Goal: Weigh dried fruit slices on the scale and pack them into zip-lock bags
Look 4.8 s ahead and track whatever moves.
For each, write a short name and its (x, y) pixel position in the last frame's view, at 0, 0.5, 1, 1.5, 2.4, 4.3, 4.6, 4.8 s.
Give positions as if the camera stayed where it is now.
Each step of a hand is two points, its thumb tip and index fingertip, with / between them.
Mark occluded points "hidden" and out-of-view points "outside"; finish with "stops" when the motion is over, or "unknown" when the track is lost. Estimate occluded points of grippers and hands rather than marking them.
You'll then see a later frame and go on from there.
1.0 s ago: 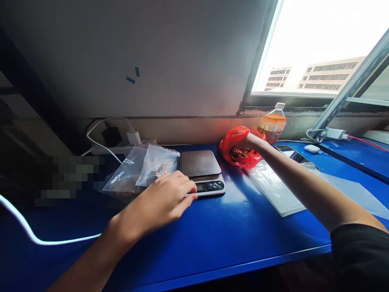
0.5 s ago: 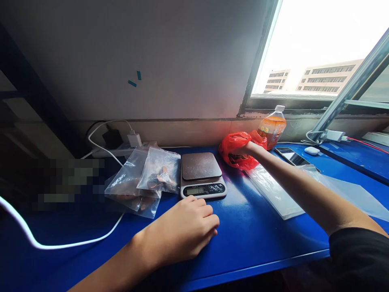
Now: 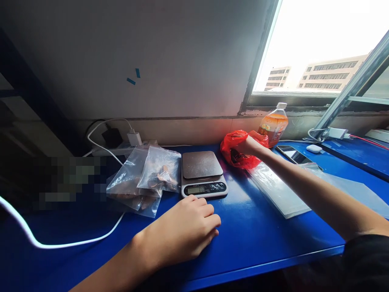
rounded dried fruit slice: hidden (252, 136) (201, 157) (208, 161) (202, 160) stops
small triangular dried fruit slice: hidden hidden (206, 165) (215, 167) stops
jagged dark dried fruit slice: hidden hidden hidden hidden hidden hidden (236, 159) (230, 164)
left hand: (214, 232)/(210, 235) (215, 233)/(211, 236) (216, 235)/(211, 236) (216, 238)/(212, 240) (230, 249)/(238, 245) (221, 237)/(223, 239) stops

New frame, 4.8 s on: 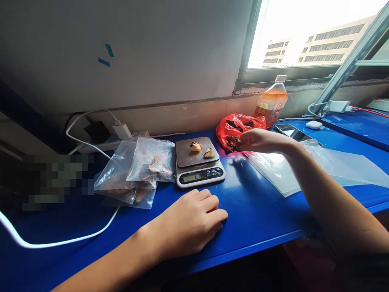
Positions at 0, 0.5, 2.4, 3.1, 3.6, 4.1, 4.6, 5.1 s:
jagged dark dried fruit slice: (226, 149) (203, 168) (190, 157) stops
clear zip-lock bag: (275, 172) (275, 172) (275, 172) (275, 172) (279, 168) (251, 185) (226, 225) (213, 230)
left hand: (220, 220)/(222, 223) (195, 169)/(197, 166) (211, 224)/(225, 227) (210, 222)/(222, 228) (211, 222)/(222, 227) (209, 201)/(224, 202) (204, 188)/(208, 184) (193, 195)/(196, 199)

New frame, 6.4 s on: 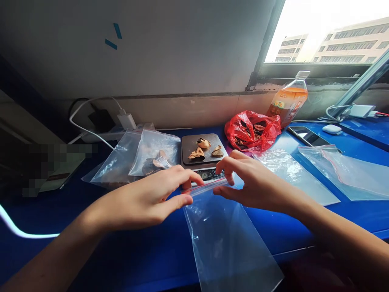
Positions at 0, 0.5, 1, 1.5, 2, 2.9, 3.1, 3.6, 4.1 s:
rounded dried fruit slice: (204, 144) (204, 144) (204, 144) (201, 144) (197, 145) (226, 222) (220, 237) (228, 246) (227, 251)
small triangular dried fruit slice: (217, 151) (217, 150) (213, 204) (212, 220) (206, 201) (210, 231) (200, 232) (210, 240) (211, 239)
jagged dark dried fruit slice: (196, 154) (196, 154) (196, 154) (193, 158) (204, 151) (218, 196) (218, 206) (220, 217) (223, 222)
clear zip-lock bag: (230, 239) (216, 248) (208, 258) (207, 258) (203, 251) (204, 259) (202, 248) (213, 226) (212, 234)
left hand: (191, 197)/(202, 191) (196, 193)/(204, 200) (200, 190)/(203, 198) (196, 194)/(201, 202) (189, 179)/(196, 184) (201, 179)/(206, 185) (197, 167)/(199, 167) (194, 165)/(189, 154) (200, 173)/(196, 165)
right hand: (215, 190)/(221, 179) (222, 148)/(220, 151) (218, 183)/(215, 191) (194, 151)/(191, 152) (203, 144)/(200, 150) (224, 180)/(221, 190) (221, 176)/(220, 185) (225, 165)/(223, 161) (209, 176)/(200, 166)

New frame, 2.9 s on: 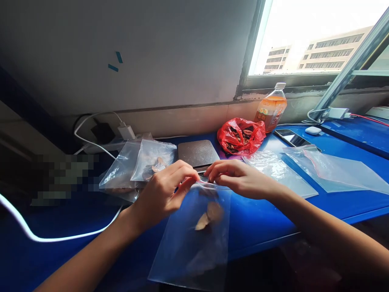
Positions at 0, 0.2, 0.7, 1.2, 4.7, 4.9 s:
rounded dried fruit slice: (215, 213) (209, 224) (217, 233) (217, 236) (121, 169) (121, 169)
small triangular dried fruit slice: (202, 221) (193, 222) (203, 229) (204, 228) (108, 173) (108, 173)
jagged dark dried fruit slice: (208, 192) (207, 200) (211, 210) (214, 214) (127, 159) (127, 159)
clear zip-lock bag: (194, 237) (192, 228) (203, 215) (203, 221) (123, 166) (123, 166)
left hand: (194, 180)/(199, 185) (190, 170)/(192, 170) (188, 168)/(184, 159) (194, 174)/(190, 168) (183, 181)/(191, 175) (187, 186)/(198, 184)
right hand: (214, 180)/(212, 188) (210, 176)/(211, 184) (215, 167)/(214, 163) (202, 178)/(193, 169) (268, 142)/(254, 144) (245, 131)/(243, 134)

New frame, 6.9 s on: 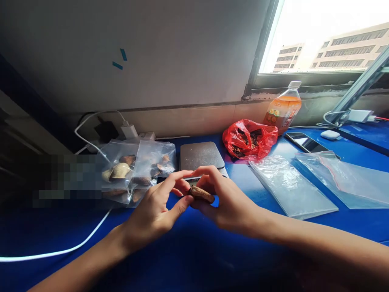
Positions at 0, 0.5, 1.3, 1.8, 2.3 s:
long curved dried fruit slice: (202, 194) (185, 174) (195, 162) stops
cupped dried fruit slice: hidden (179, 180) (195, 150) (190, 149) (190, 149)
left hand: (191, 195)/(194, 177) (180, 178)/(177, 172) (196, 153)/(188, 150) (183, 169)/(182, 162) (194, 179)/(194, 168)
right hand: (190, 205)/(190, 180) (226, 187)/(227, 181) (263, 133)/(252, 122) (252, 149)/(247, 155) (234, 138)/(235, 138)

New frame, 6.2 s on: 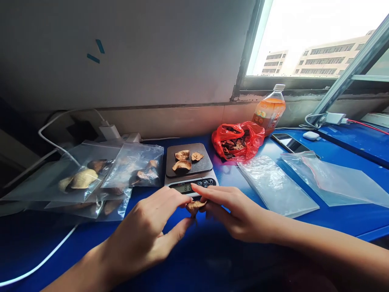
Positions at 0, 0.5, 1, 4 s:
left hand: (186, 214)/(196, 206) (182, 221)/(196, 211) (180, 218)/(193, 212) (186, 229)/(199, 228)
right hand: (207, 207)/(186, 191) (208, 214)/(198, 220) (201, 210)/(206, 218) (235, 151)/(229, 155)

